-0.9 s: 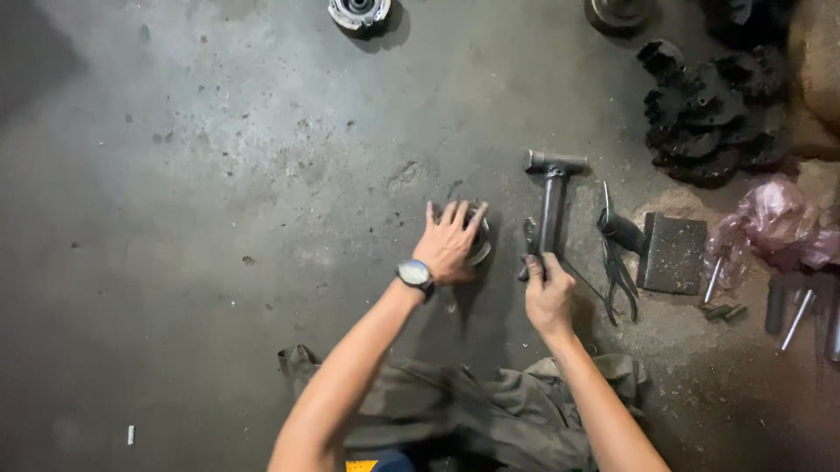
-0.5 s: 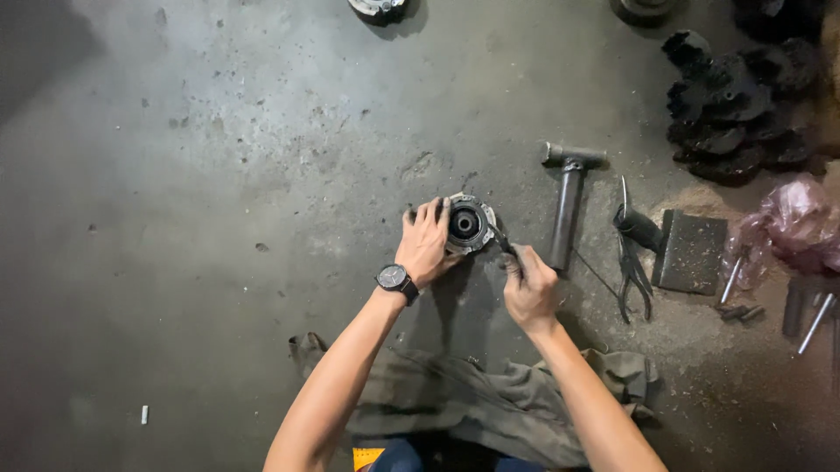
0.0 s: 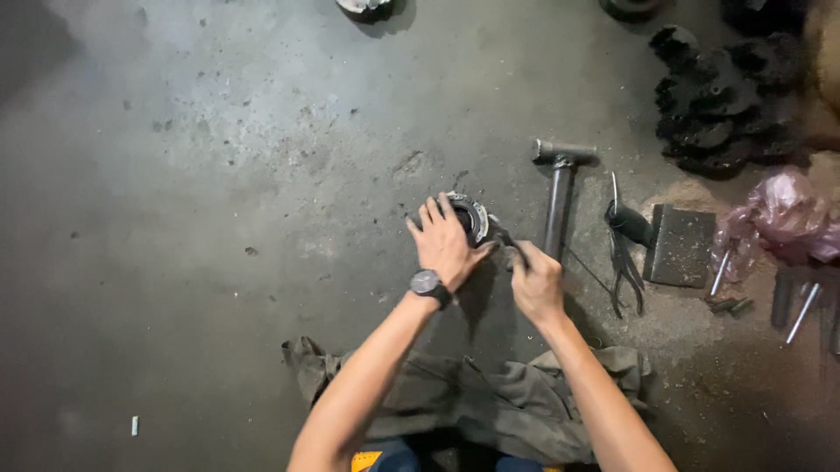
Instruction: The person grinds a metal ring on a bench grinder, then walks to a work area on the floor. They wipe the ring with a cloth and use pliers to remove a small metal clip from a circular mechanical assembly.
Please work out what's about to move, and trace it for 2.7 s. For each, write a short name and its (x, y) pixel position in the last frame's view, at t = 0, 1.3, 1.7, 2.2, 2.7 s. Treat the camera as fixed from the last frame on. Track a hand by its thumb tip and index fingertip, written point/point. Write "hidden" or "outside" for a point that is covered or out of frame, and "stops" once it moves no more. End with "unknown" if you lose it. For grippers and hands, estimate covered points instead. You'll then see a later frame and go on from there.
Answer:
circular metal clutch assembly: (462, 222) (456, 210) (510, 146) (602, 41) (602, 41)
small black-handled pliers: (511, 244) (509, 275) (518, 283) (518, 283) (509, 277)
left hand: (484, 247)/(439, 193) (458, 246)/(440, 182) (493, 202)/(474, 131) (453, 231)/(449, 192) (446, 292)/(451, 258)
right hand: (508, 255)/(510, 250) (517, 251)/(521, 242) (532, 151)/(531, 152) (621, 100)/(620, 83) (498, 289)/(505, 262)

